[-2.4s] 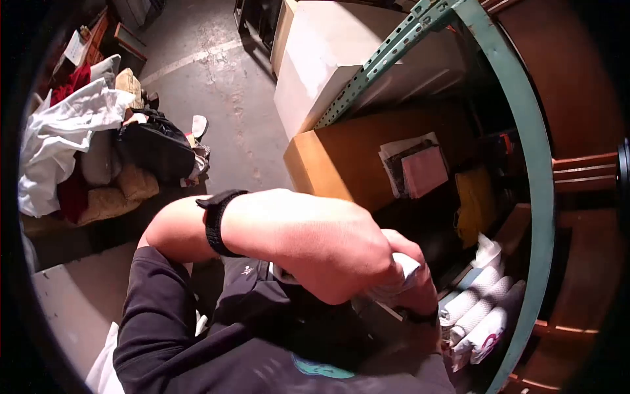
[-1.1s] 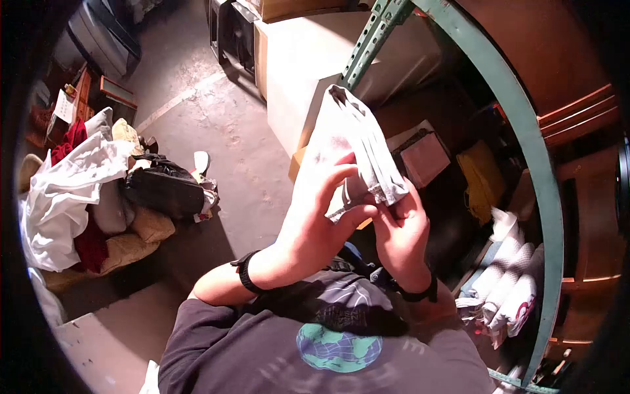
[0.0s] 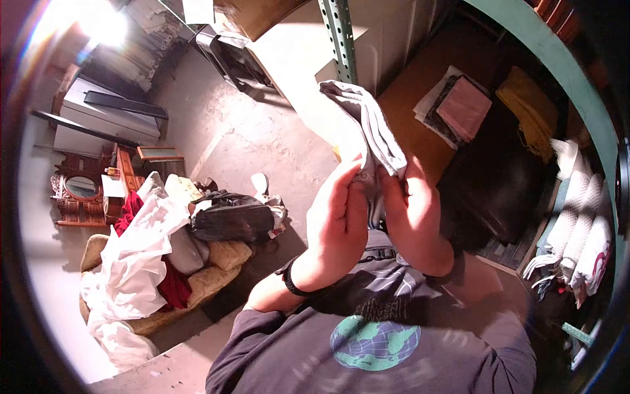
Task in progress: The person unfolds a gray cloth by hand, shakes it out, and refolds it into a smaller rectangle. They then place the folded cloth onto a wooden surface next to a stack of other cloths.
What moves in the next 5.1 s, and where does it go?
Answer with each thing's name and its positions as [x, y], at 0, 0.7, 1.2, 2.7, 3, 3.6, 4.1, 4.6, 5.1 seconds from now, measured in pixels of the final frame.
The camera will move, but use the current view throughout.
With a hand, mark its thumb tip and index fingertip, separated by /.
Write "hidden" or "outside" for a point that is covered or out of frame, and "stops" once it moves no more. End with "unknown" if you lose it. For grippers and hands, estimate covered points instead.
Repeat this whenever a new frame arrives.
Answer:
light gray cloth: [368, 136] [379, 137] [410, 151] [456, 91] [441, 143] [398, 211] [452, 121] [402, 180] [393, 194]
left hand: [353, 186]/[355, 164] [368, 175]/[366, 153] [254, 118]/[257, 94] outside [257, 85]/[264, 62] [320, 223]/[328, 218] [308, 29]/[316, 6] [306, 186]/[311, 178] [323, 208]/[329, 202]
right hand: [389, 174]/[386, 148] [390, 174]/[396, 156] [526, 152]/[530, 139] [596, 97]/[591, 85] [554, 233]/[559, 205] [455, 261]/[450, 251] [560, 139]/[562, 119] [467, 255]/[463, 238] [438, 248]/[434, 239]

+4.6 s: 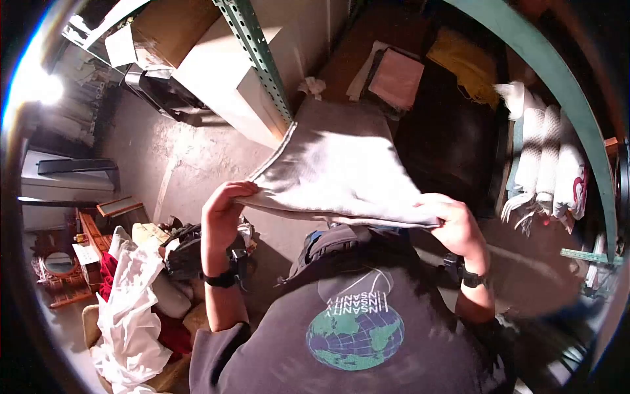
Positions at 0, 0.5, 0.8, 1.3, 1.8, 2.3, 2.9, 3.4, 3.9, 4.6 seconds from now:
light gray cloth: [340, 169] [341, 184] [343, 172] [344, 159] [346, 165] [341, 156] stops
left hand: [248, 203]/[250, 193] [277, 217]/[280, 209] [293, 176]/[295, 165] [305, 132]/[301, 127] [325, 142]/[321, 127] [326, 124]/[326, 111] [329, 122]/[330, 108] [327, 122]/[329, 108] [325, 124]/[326, 110] [322, 124]/[322, 111]
right hand: [431, 223]/[419, 208] [403, 222]/[395, 216] [405, 186]/[405, 185] [388, 140]/[389, 142] [363, 157]/[369, 142] [363, 144]/[370, 133] [368, 142]/[374, 130] stops

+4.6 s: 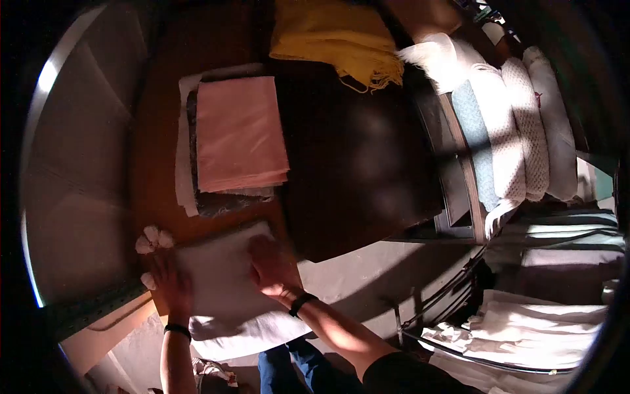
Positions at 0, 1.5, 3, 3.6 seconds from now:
left hand: [180, 273]/[167, 254] [181, 270]/[169, 251] [228, 288]/[215, 272] [228, 288]/[213, 271]
right hand: [254, 267]/[252, 246] [251, 268]/[245, 248] outside outside

